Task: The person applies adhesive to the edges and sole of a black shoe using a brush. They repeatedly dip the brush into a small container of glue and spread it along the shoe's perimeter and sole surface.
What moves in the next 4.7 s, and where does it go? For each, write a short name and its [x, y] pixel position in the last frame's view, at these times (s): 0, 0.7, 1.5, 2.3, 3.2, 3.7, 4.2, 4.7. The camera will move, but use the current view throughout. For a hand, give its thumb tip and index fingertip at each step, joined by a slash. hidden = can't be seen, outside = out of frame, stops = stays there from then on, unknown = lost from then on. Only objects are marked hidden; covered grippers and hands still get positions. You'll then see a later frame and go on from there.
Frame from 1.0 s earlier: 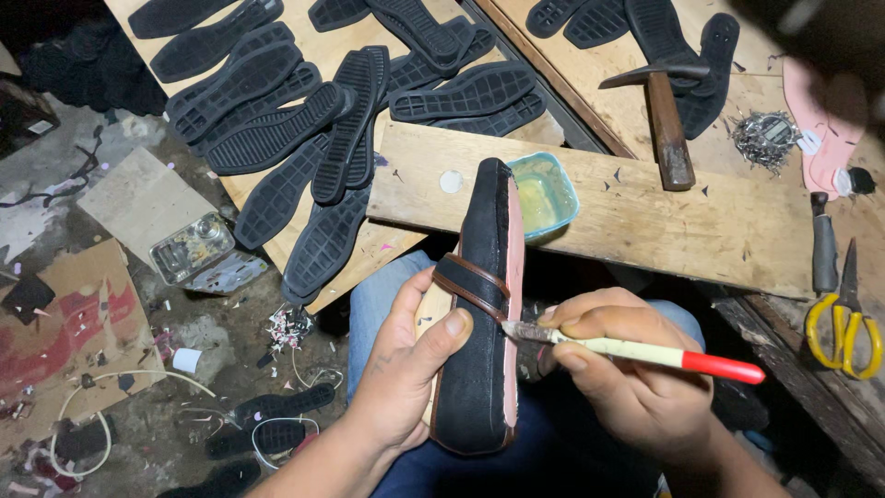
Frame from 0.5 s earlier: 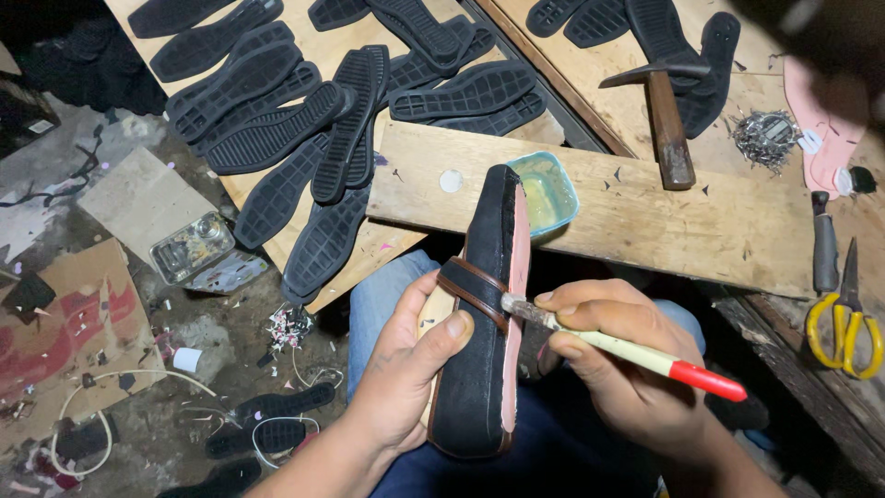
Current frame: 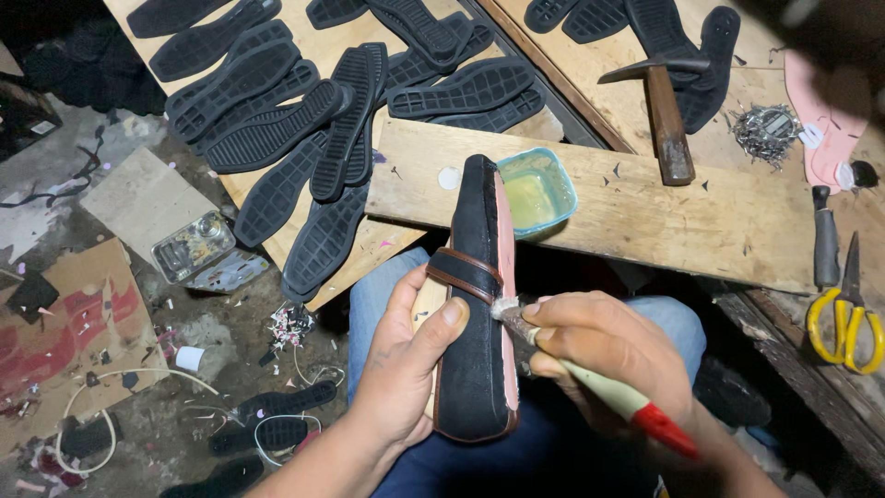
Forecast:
black shoe with brown strap: [476, 299] [474, 289] [476, 286] [459, 279] [393, 247] [379, 253] [441, 260] [507, 282]
cream brush with red tip: [592, 378] [619, 353] [614, 390] [605, 343] [550, 169] [619, 197] [650, 274] [689, 390]
left hand: [455, 305]/[453, 264] [462, 316]/[445, 257] [459, 309]/[444, 253] [399, 287]/[461, 263] [309, 293]/[355, 251] [381, 307]/[328, 262] [455, 343]/[398, 288] [514, 395]/[477, 340]
right hand: [526, 364]/[544, 332] [553, 351]/[569, 322] [547, 385]/[567, 357] [567, 341]/[559, 318] [536, 185]/[547, 172] [591, 204]/[588, 202] [636, 287]/[621, 269] [614, 385]/[625, 348]

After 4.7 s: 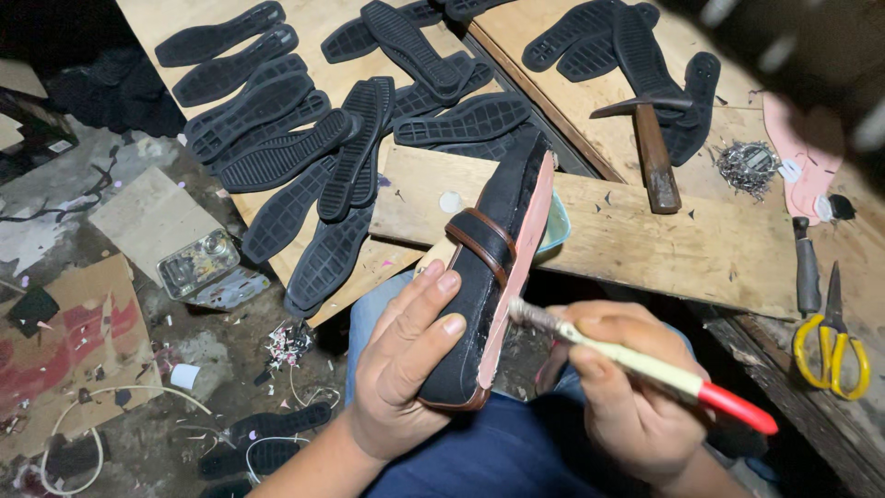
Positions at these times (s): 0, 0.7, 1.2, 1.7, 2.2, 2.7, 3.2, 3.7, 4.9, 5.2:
black shoe with brown strap: [487, 274] [492, 268] [479, 260] [481, 252] [479, 253] [470, 257] [463, 261] [456, 267] [438, 295] [418, 300]
cream brush with red tip: [639, 364] [640, 349] [611, 381] [617, 382] [603, 396] [584, 422] [588, 382] [576, 406] [555, 406] [556, 414]
left hand: [493, 377]/[459, 319] [494, 383]/[473, 331] [489, 379]/[464, 319] [490, 369]/[467, 309] [488, 366]/[470, 308] [479, 356]/[458, 301] [477, 355]/[457, 297] [476, 359]/[447, 292] [457, 371]/[425, 296] [445, 374]/[402, 302]
right hand: [577, 363]/[586, 330] [581, 349]/[586, 316] [553, 373]/[561, 335] [552, 371]/[572, 337] [540, 376]/[562, 342] [523, 405]/[548, 370] [539, 373]/[545, 338] [529, 392]/[535, 360] [509, 392]/[512, 367] [506, 409]/[505, 383]

